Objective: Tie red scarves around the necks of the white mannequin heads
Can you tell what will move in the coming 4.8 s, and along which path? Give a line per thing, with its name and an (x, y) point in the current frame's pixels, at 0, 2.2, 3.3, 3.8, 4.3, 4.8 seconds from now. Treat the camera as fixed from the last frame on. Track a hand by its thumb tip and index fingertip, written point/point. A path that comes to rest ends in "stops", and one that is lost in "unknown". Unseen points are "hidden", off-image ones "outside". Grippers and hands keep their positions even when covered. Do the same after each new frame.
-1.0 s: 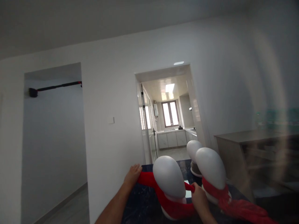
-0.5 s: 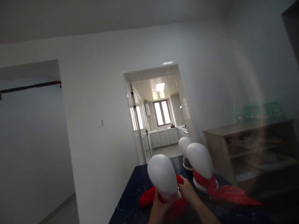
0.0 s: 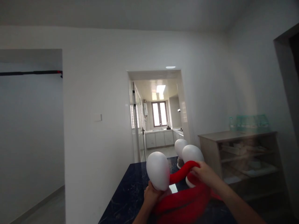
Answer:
white mannequin head: (158, 174) (130, 166) stops
bright red scarf: (182, 200) (176, 194) (168, 202) (156, 192) (150, 186) (147, 188)
left hand: (164, 190)/(156, 182) (124, 197)/(121, 195) (171, 184)/(169, 194) unknown
right hand: (191, 168)/(190, 170) (182, 191)/(182, 196) (174, 172)/(171, 175) (174, 192)/(173, 193) (174, 193)/(173, 192) (208, 173)/(209, 172)

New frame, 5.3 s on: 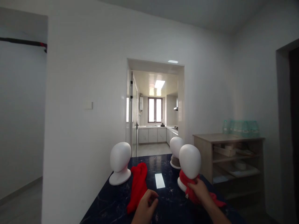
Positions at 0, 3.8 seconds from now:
white mannequin head: (190, 164) (132, 181)
left hand: (158, 199)/(158, 198) (144, 213)/(135, 195)
right hand: (187, 182)/(187, 179) (137, 223)/(143, 189)

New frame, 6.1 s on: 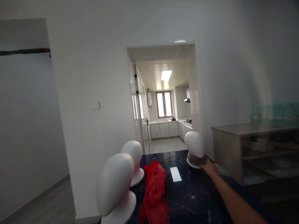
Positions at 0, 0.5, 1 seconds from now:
white mannequin head: (195, 147) (194, 151) (194, 181)
grey scarf: (197, 161) (198, 167) (240, 209)
right hand: (201, 163)/(204, 158) (204, 163)/(203, 162) (210, 200)/(205, 192)

